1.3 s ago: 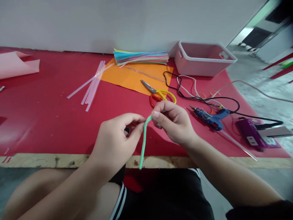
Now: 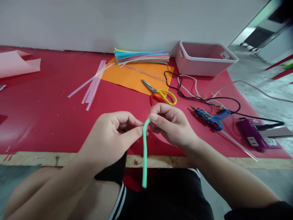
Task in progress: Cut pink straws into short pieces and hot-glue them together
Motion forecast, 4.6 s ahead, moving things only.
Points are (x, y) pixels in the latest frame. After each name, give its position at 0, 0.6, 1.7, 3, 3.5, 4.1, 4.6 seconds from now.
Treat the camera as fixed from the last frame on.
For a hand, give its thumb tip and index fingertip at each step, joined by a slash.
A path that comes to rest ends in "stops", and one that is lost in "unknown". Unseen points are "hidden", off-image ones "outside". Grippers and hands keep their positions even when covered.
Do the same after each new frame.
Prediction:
green pipe cleaner on thin wire: (145, 145) (142, 142) (145, 128) (150, 131) (145, 118) (143, 112) (151, 123)
left hand: (145, 128)/(144, 133) (139, 126)/(143, 128) (144, 120)/(141, 125) (147, 136)/(146, 141) (144, 122)/(143, 123) (140, 115)/(138, 122) (149, 124)/(147, 130)
right hand: (150, 115)/(154, 121) (149, 115)/(153, 120) (147, 121)/(147, 118) (149, 124)/(146, 125) (152, 122)/(151, 124) (151, 115)/(149, 120) (153, 121)/(153, 120)

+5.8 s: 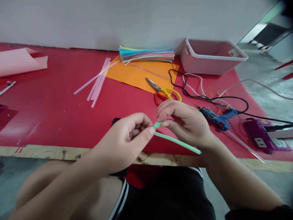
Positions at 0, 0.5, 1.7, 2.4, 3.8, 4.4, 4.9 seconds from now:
green pipe cleaner on thin wire: (159, 131) (161, 132) (153, 117) (151, 117) (158, 140) (151, 115) (155, 124)
left hand: (157, 130)/(150, 137) (158, 129)/(155, 135) (147, 114)/(141, 123) (145, 119)/(143, 128) (155, 143)/(150, 152) (147, 117)/(145, 124) (145, 123)/(145, 128)
right hand: (159, 126)/(160, 126) (157, 124)/(157, 125) (166, 110)/(158, 112) (155, 115)/(151, 119) (156, 124)/(157, 127) (160, 121)/(160, 124) (156, 123)/(156, 122)

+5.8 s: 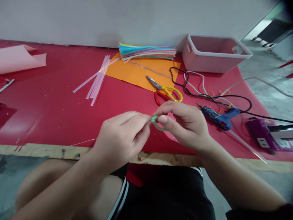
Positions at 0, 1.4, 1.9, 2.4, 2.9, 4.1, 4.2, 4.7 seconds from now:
green pipe cleaner on thin wire: (155, 121) (151, 115) (145, 122) (154, 127) (146, 114) (157, 114) (158, 114) (160, 122)
left hand: (145, 121)/(149, 122) (147, 119)/(149, 126) (137, 125)/(136, 131) (146, 130)/(147, 137) (140, 117)/(140, 122) (143, 120)/(152, 121) (144, 122)/(153, 123) (156, 126)/(155, 131)
right hand: (156, 120)/(156, 121) (159, 119)/(156, 124) (152, 122)/(150, 126) (158, 118)/(154, 124) (155, 118)/(154, 122) (156, 118)/(160, 114) (156, 121)/(159, 116) (157, 127)/(157, 125)

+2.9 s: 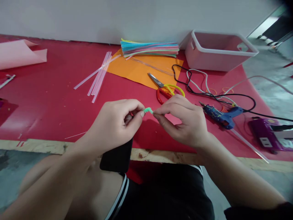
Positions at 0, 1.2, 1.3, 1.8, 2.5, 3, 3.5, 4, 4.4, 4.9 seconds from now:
green pipe cleaner on thin wire: (148, 111) (160, 111) (161, 111) (163, 119) (158, 114) (151, 109) (156, 115) (151, 124) (154, 110) (153, 130)
left hand: (142, 114)/(142, 119) (146, 117)/(155, 118) (146, 118)/(155, 119) (158, 123)/(158, 128) (156, 117)/(151, 120) (145, 114)/(145, 118) (154, 117)/(153, 127) (146, 128)/(142, 135) (152, 113)/(149, 122) (146, 129)/(142, 138)
right hand: (158, 115)/(156, 119) (159, 115)/(163, 111) (158, 117)/(162, 112) (160, 124)/(160, 121) (157, 116)/(155, 116) (152, 113)/(156, 118) (154, 115)/(159, 119) (151, 119)/(152, 122) (160, 114)/(160, 120) (153, 123)/(154, 127)

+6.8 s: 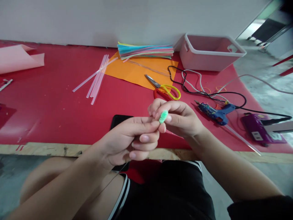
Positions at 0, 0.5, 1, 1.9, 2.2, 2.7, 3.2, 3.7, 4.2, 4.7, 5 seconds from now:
green pipe cleaner on thin wire: (163, 117) (157, 108) (158, 112) (154, 107) (152, 110) (155, 104) (158, 98) (149, 99) (131, 97) stops
left hand: (162, 124)/(162, 131) (156, 117)/(155, 121) (155, 114)/(156, 125) (148, 115)/(148, 121) (151, 114)/(151, 125) (154, 114)/(150, 125) (139, 111)/(139, 117) (120, 106)/(124, 108) (112, 106)/(113, 104) (113, 100)/(115, 105) (114, 100)/(115, 104)
right hand: (164, 120)/(159, 119) (159, 111)/(162, 114) (156, 118)/(158, 113) (153, 109)/(153, 112) (154, 111)/(152, 113) (152, 108)/(153, 112) (160, 96)/(158, 94) (151, 93)/(150, 94) (147, 54)/(149, 51) (140, 57)/(140, 52) (140, 56)/(141, 52)

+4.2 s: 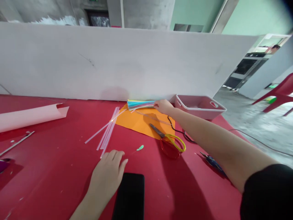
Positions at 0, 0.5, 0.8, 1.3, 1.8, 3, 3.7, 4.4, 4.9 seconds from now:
pink pipe cleaner: hidden hidden hidden hidden hidden (147, 183) (168, 191) (145, 197) (143, 202)
scissors with red and yellow handles: (166, 138) (166, 138) (166, 138) (166, 138) (166, 138) (166, 138) (175, 138) (209, 200) (206, 191)
black smartphone: (130, 197) (130, 197) (130, 197) (130, 197) (130, 197) (130, 197) (130, 197) (108, 206) (114, 207)
left hand: (122, 158)/(123, 155) (124, 152)/(125, 156) (125, 152)/(125, 156) (125, 152)/(125, 156) (125, 153)/(125, 157) (157, 173)/(150, 180) (163, 198)/(168, 197) (152, 174)/(151, 180) (154, 175)/(155, 180)
right hand: (152, 107)/(153, 105) (146, 108)/(146, 104) (146, 107)/(146, 104) (148, 106)/(148, 103) (145, 105)/(146, 102) (158, 149)/(155, 149) (178, 150)/(178, 146) (203, 215)/outside (195, 197)/(213, 216)

